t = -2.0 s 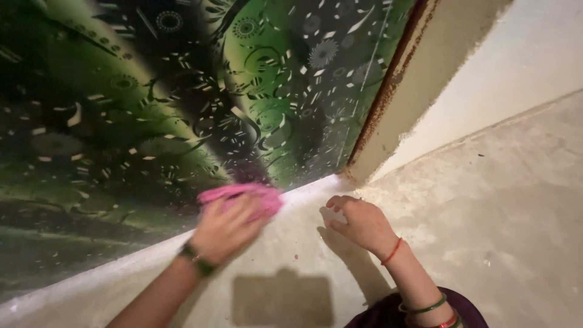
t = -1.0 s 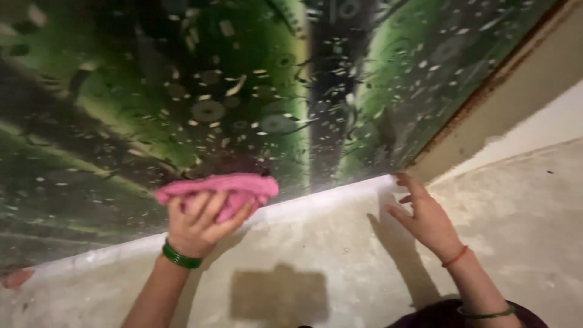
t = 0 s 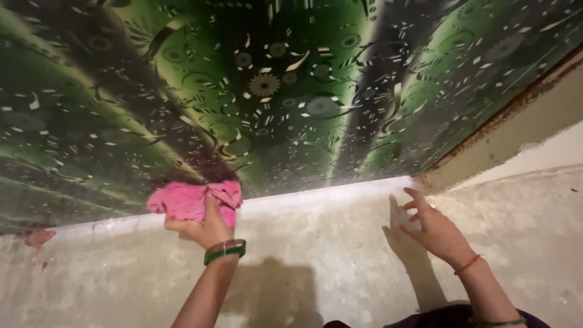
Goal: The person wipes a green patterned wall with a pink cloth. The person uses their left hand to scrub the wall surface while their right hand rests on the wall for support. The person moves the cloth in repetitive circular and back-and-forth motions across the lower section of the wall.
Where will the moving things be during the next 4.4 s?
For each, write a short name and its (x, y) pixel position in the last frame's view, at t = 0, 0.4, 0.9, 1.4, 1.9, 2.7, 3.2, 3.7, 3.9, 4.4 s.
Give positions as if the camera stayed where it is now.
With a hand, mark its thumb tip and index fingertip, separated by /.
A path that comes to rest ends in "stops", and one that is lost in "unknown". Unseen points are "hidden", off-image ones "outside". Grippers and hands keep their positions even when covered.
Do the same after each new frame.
pink cloth: (195, 201) (287, 187) (289, 101) (282, 159) (335, 182) (372, 167) (420, 159) outside (493, 49) outside
left hand: (213, 192)/(168, 197) (291, 207)/(302, 188) (314, 138)/(323, 116) (297, 182)/(309, 164) (338, 211)/(353, 198) (371, 194)/(394, 179) (419, 189)/(438, 176) outside (485, 101)/(505, 76) outside
right hand: (400, 227)/(407, 190) (402, 223)/(407, 193) (414, 208)/(426, 182) (420, 208)/(430, 180) (425, 208)/(436, 181) (422, 207)/(433, 183) (424, 204)/(441, 178) (431, 198)/(483, 161) (435, 195)/(488, 164) (445, 192)/(504, 165)

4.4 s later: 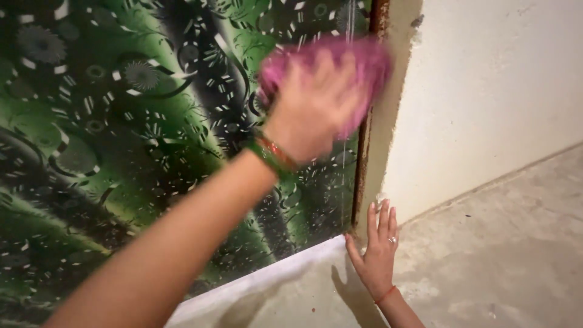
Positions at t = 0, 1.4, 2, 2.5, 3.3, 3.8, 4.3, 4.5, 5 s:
pink cloth: (328, 77) (222, 188) (166, 197) (132, 161) (256, 167) (247, 104) (264, 180) (306, 87) (273, 190)
left hand: (334, 108)/(353, 81) (238, 212)/(248, 197) (196, 211)/(194, 202) (168, 189)/(158, 166) (266, 187)/(277, 171) (273, 143)/(282, 125) (277, 206)/(292, 193) (331, 129)/(340, 108) (276, 221)/(285, 209)
right hand: (348, 235)/(374, 204) (346, 234)/(374, 201) (345, 229)/(370, 196) (348, 231)/(376, 197) (346, 234)/(382, 200) (345, 234)/(388, 201) stops

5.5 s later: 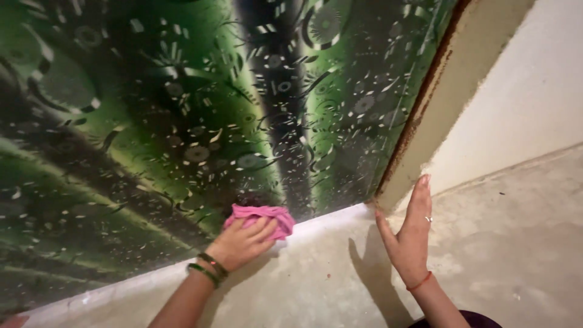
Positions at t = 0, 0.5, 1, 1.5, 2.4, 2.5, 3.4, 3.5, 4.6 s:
pink cloth: (261, 220) (202, 207) (98, 150) (168, 148) (323, 39) (328, 67) (342, 172) (318, 180) (273, 154)
left hand: (262, 242)/(275, 231) (215, 234)/(224, 230) (148, 188)/(130, 169) (207, 171)/(196, 152) (292, 72)/(319, 64) (319, 131)/(332, 120) (343, 199)/(358, 189) (316, 214)/(328, 204) (287, 183)/(300, 170)
right hand: (378, 213)/(423, 177) (364, 213)/(397, 176) (365, 210)/(395, 175) (366, 207)/(398, 173) (378, 208)/(420, 176) (381, 207)/(423, 176) unknown

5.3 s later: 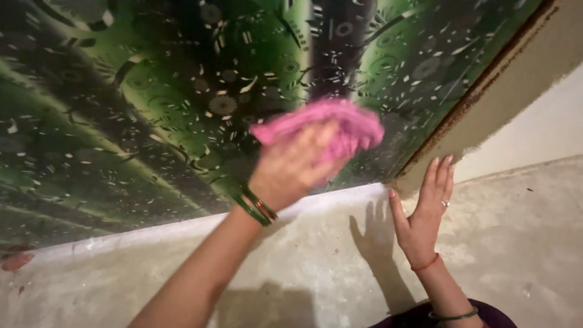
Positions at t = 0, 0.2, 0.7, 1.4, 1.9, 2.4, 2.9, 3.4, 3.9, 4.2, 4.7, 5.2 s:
pink cloth: (323, 130) (299, 178) (420, 61) (242, 108) (212, 193) (224, 204) (283, 122) (252, 128) (320, 207) (356, 196) (404, 146) (355, 165)
left hand: (320, 160)/(336, 145) (296, 203)/(315, 190) (401, 112)/(435, 92) (260, 146)/(279, 127) (221, 211)/(235, 201) (236, 223)/(245, 210) (299, 149)/(311, 130) (267, 160)/(278, 142) (310, 220)/(319, 193) (343, 235)/(345, 189) (272, 211)/(272, 168) (269, 209)/(278, 170)
right hand: (392, 193)/(436, 159) (397, 192)/(442, 160) (397, 190)/(448, 160) (391, 192)/(436, 160) (382, 196)/(420, 164) (382, 196)/(419, 162) (384, 195)/(422, 162) (390, 191)/(433, 161) (384, 203)/(409, 176) (358, 209)/(359, 188) (389, 174)/(411, 144) (374, 179)/(388, 157)

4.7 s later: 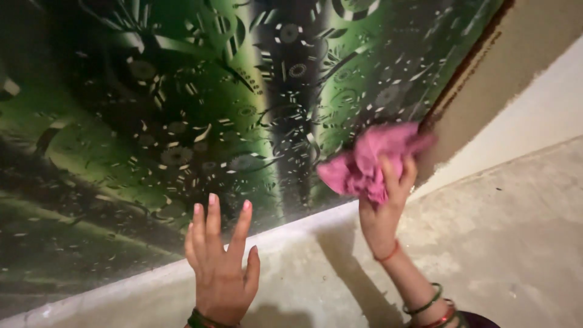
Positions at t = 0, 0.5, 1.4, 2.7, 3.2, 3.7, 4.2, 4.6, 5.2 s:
pink cloth: (375, 162) (331, 187) (347, 207) (383, 171) (338, 206) (238, 194) (233, 236) (268, 154) (331, 112)
left hand: (253, 249)/(246, 205) (250, 245)/(254, 204) (254, 249)/(259, 205) (294, 285)/(307, 247) (306, 273)/(279, 211) (247, 215)/(242, 198) (238, 255)/(244, 240) (285, 185)/(265, 192) (334, 161)/(336, 139)
right hand: (365, 190)/(381, 159) (352, 199)/(362, 175) (355, 204)/(351, 191) (370, 190)/(394, 168) (332, 210)/(334, 190) (331, 227)/(334, 181) (330, 224)/(330, 187) (332, 222)/(334, 186) (354, 225)/(374, 182)

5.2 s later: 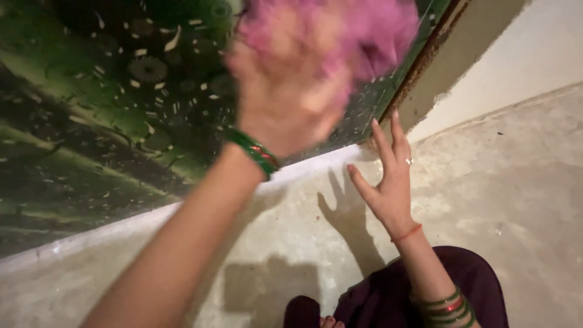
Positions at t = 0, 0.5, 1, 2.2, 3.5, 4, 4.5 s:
pink cloth: (328, 36) (260, 49) (297, 153) (152, 178) (243, 132) (213, 54) (217, 158)
left hand: (329, 96)/(332, 69) (279, 110)/(278, 99) (304, 176)/(320, 168) (170, 187)/(175, 178) (267, 144)/(280, 131) (230, 92)/(246, 60) (239, 181)/(251, 151)
right hand: (349, 168)/(372, 122) (362, 157)/(379, 126) (381, 154)/(407, 122) (340, 171)/(346, 139) (347, 165)/(354, 136) (363, 157)/(377, 129) (367, 158)/(386, 125)

